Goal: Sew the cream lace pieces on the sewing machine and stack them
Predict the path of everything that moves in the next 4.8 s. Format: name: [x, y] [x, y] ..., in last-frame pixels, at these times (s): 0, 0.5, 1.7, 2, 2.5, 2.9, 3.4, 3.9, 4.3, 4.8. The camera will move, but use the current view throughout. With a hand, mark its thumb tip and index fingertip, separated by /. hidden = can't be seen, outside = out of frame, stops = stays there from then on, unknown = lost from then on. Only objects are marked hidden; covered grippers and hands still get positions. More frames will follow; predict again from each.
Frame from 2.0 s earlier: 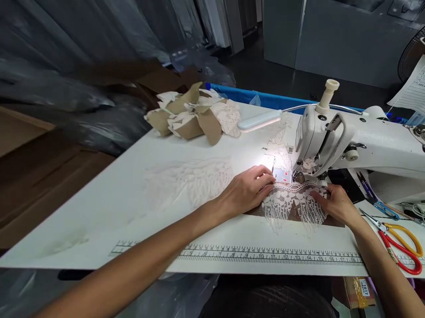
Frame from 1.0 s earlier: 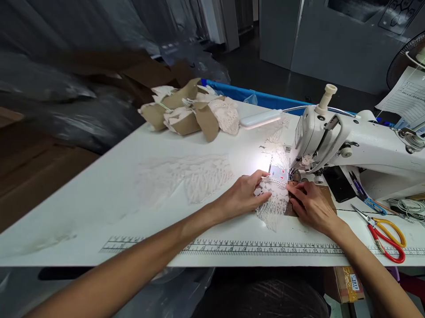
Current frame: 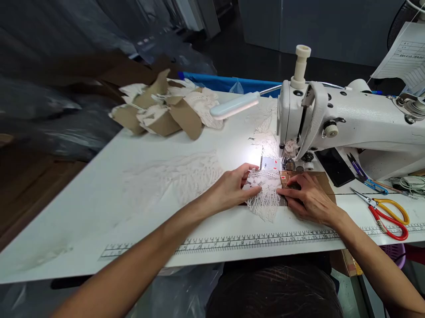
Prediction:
cream lace piece: [265, 192] [265, 192] [273, 185] [273, 184] [273, 183] [273, 183] [273, 183] [272, 180] stops
left hand: [262, 187]/[259, 171] [261, 185]/[259, 172] [278, 184]/[278, 173] [276, 183]/[277, 172] [276, 184]/[278, 173] [277, 184]/[280, 173] [277, 184]/[280, 172] [276, 185]/[283, 172] [278, 186]/[280, 178] [278, 181]/[279, 173]
right hand: [287, 197]/[275, 191] [288, 198]/[275, 192] [286, 188]/[279, 182] [286, 188]/[279, 181] [287, 189]/[278, 182] [286, 188]/[279, 182] [287, 187]/[279, 180] [287, 188]/[280, 181] [288, 188]/[280, 181] [286, 184]/[279, 174]

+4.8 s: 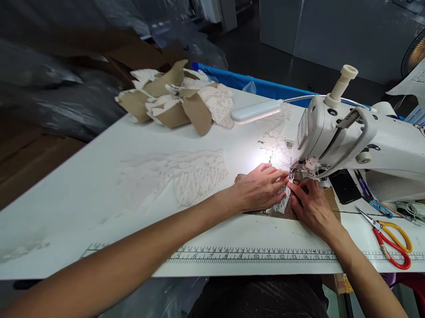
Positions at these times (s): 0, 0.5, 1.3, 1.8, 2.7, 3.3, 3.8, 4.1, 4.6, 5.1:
cream lace piece: [280, 187] [282, 179] [282, 179] [280, 183] [281, 178] [282, 179] [282, 179] [282, 176] [281, 170] [278, 167]
left hand: [285, 192]/[286, 182] [287, 186]/[288, 175] [284, 200]/[283, 195] [287, 198]/[284, 195] [285, 196]/[288, 196] [283, 197]/[284, 201] [282, 206]/[286, 206] [278, 209]/[283, 207] [279, 206]/[284, 199] [280, 205]/[289, 191]
right hand: [293, 196]/[286, 184] [302, 192]/[298, 179] [313, 202]/[304, 190] [289, 199]/[289, 200] [289, 214]/[283, 205] [298, 196]/[287, 189] [297, 195]/[287, 186] [296, 198]/[286, 190] [294, 194]/[287, 184] [295, 196]/[287, 183]

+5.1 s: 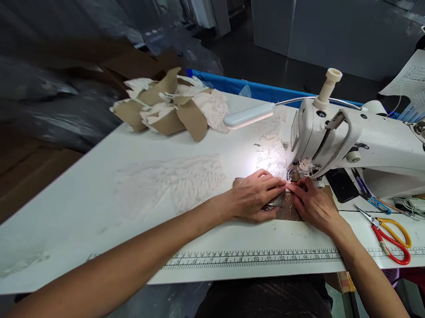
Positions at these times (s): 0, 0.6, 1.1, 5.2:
cream lace piece: [275, 169] [275, 165] [274, 162] [278, 149]
left hand: [278, 206]/[286, 192] [278, 202]/[284, 187] [280, 201]/[286, 182] outside
right hand: [293, 196]/[285, 185] [293, 195]/[285, 184] [304, 177]/[298, 187] [225, 213]/[210, 199]

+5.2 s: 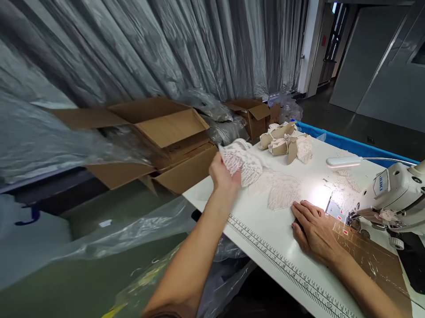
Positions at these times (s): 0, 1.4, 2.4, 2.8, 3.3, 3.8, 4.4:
cream lace piece: [240, 163] [345, 245] [345, 243] [342, 237] [331, 239] [325, 236] [325, 235]
left hand: [223, 144]/[232, 148] [333, 216]/[334, 217] [335, 213]/[333, 212] [346, 223]/[340, 218] [330, 229]/[332, 221] [329, 222]/[327, 213] [330, 223]/[327, 209]
right hand: [294, 224]/[288, 208] [367, 238]/[369, 246] [373, 243]/[373, 251] [351, 235]/[347, 234] [359, 241]/[349, 229] [349, 245]/[339, 226] [351, 250]/[339, 230]

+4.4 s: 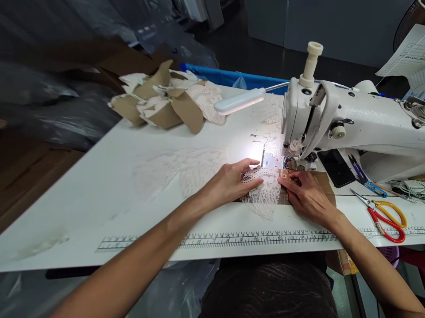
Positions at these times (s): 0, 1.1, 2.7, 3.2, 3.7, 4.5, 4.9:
cream lace piece: [263, 191] [263, 192] [266, 193] [273, 183] stops
left hand: [262, 179]/[261, 165] [258, 177]/[259, 169] [272, 188]/[278, 181] [278, 179]/[279, 172] [276, 179]/[281, 172] stops
right hand: [290, 190]/[277, 179] [290, 197]/[274, 190] [288, 199]/[275, 190] [290, 188]/[281, 181] stops

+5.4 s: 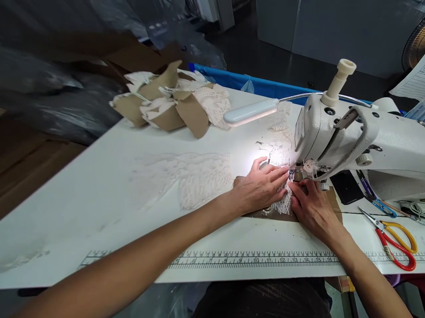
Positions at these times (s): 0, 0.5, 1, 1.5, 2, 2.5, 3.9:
cream lace piece: [280, 189] [281, 183] [281, 181] [280, 182] [281, 179] [282, 180] [277, 170]
left hand: [285, 186]/[287, 181] [283, 178]/[283, 170] [283, 197]/[279, 199] [284, 193]/[284, 196] [286, 196]/[281, 201] [286, 201]/[283, 204] [283, 206]/[283, 195]
right hand: [294, 197]/[287, 184] [304, 196]/[299, 180] [299, 196]/[293, 190] [295, 209]/[285, 200] [306, 190]/[301, 188] [298, 196]/[289, 185] [295, 196]/[284, 186]

